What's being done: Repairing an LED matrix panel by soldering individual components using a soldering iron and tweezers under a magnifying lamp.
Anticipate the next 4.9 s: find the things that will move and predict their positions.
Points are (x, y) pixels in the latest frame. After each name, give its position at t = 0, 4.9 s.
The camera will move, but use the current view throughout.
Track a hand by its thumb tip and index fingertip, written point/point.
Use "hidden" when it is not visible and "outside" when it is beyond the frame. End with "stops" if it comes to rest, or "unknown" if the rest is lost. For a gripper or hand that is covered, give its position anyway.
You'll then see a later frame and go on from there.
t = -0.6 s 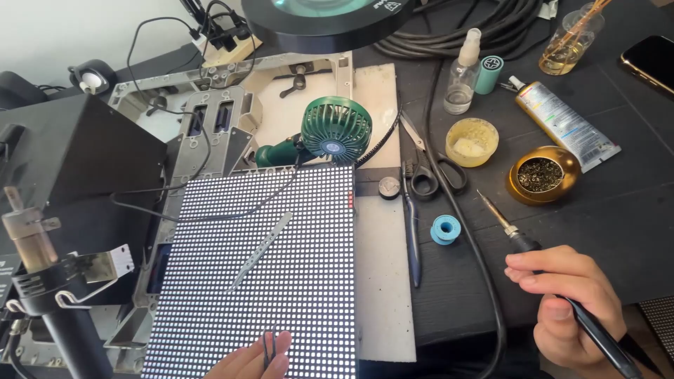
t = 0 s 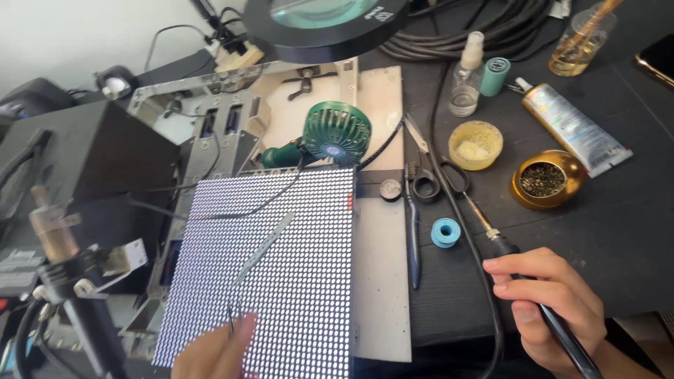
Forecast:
black soldering iron: (526, 282) outside
dark metal tweezers: (234, 321) (212, 266)
small round black magnifier lens: (391, 189) (294, 313)
left hand: (258, 370)/(247, 317) outside
right hand: (523, 303)/(502, 293) (308, 341)/(246, 345)

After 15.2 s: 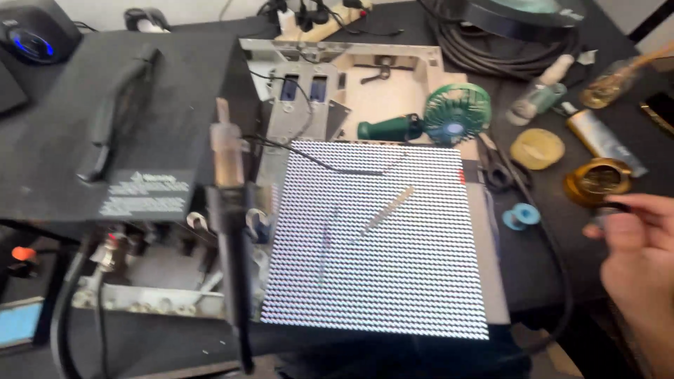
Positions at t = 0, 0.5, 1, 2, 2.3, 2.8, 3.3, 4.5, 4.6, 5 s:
small round black magnifier lens: (611, 214) (482, 317) (458, 375) (454, 360) (460, 370) (465, 355) (457, 349) (460, 347) (457, 344) (475, 372)
right hand: (615, 213)/(615, 201) (489, 344)/(473, 312) (463, 371)/(457, 361) (451, 370)/(448, 350) (454, 376)/(447, 355) (458, 373)/(450, 347) (467, 359)/(453, 331) (468, 356)/(454, 343) (467, 357)/(452, 339) (468, 374)/(450, 364)

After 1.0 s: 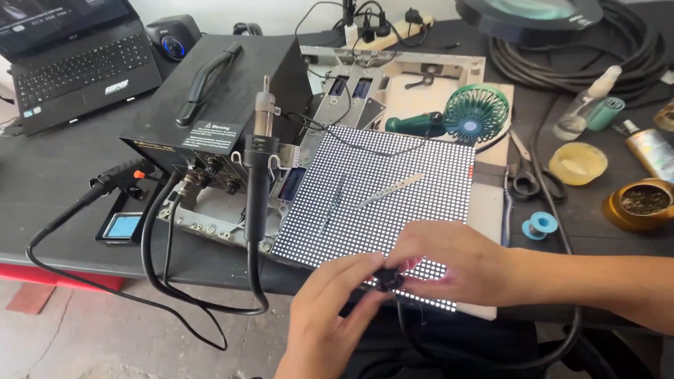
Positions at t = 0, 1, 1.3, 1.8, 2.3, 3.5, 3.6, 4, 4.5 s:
small round black magnifier lens: (388, 279) (387, 267) (389, 275) (398, 268) (402, 274) (404, 272) (404, 271) (402, 282) (389, 286)
left hand: (384, 288)/(379, 260) (394, 285)/(393, 273) (386, 285)/(389, 279) (361, 279)/(362, 277) (362, 288)/(362, 285) (376, 298)/(371, 292) (372, 296)/(370, 290) (376, 299)/(371, 294) (377, 297)/(369, 296)
right hand: (397, 284)/(388, 267) (386, 278)/(384, 260) (387, 283)/(385, 265) (392, 284)/(384, 255) (411, 287)/(400, 257) (412, 283)/(398, 266) (411, 285)/(399, 264) (406, 294)/(391, 280) (401, 296)/(392, 279)

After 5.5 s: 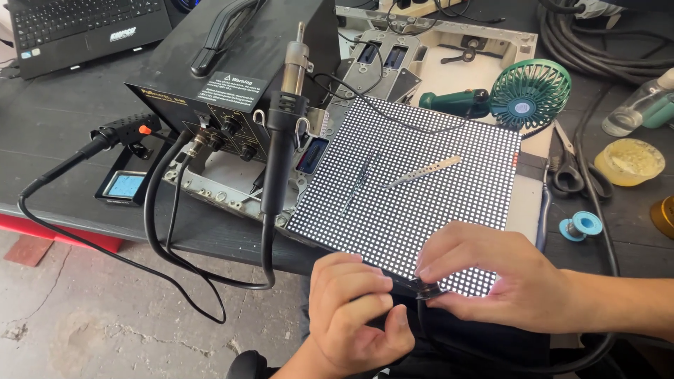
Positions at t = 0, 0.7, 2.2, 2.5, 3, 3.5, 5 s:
small round black magnifier lens: (425, 288) (434, 280) (427, 280) (428, 281) (430, 277) (438, 260) (461, 251)
left hand: (401, 310)/(385, 303) (421, 296)/(403, 274) (410, 291)/(401, 297) (412, 294)/(402, 298) (416, 293)/(411, 304) (406, 312)/(398, 314) (421, 293)/(415, 289)
right hand: (435, 305)/(425, 280) (431, 294)/(430, 263) (434, 288)/(432, 276) (436, 289)/(438, 277) (437, 280)/(441, 275) (439, 265)/(446, 262) (472, 222)/(460, 212)

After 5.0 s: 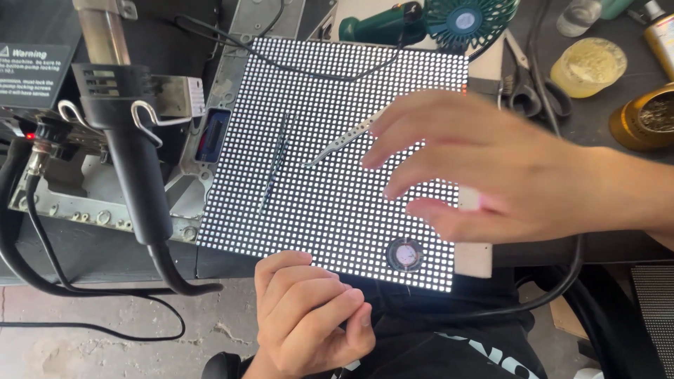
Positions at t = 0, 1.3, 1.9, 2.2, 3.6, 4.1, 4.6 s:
black soldering iron: outside outside outside outside (238, 358) (253, 289) (266, 261)
small round black magnifier lens: (404, 254) (410, 267) stops
blue solder wire spool: hidden (571, 156) (549, 174) (561, 183) (513, 336) (484, 330) (472, 327)
left hand: (365, 305)/(360, 298) (416, 274)/(421, 267) outside/(143, 331) outside (153, 374)/(176, 351) (233, 282)/(238, 268) (238, 261)/(248, 251)
right hand: (414, 208)/(396, 198) (563, 151)/(573, 134) (537, 161)/(536, 164) (536, 179)/(541, 163) (469, 315)/(491, 318) (455, 304)/(472, 311) (447, 299)/(461, 306)

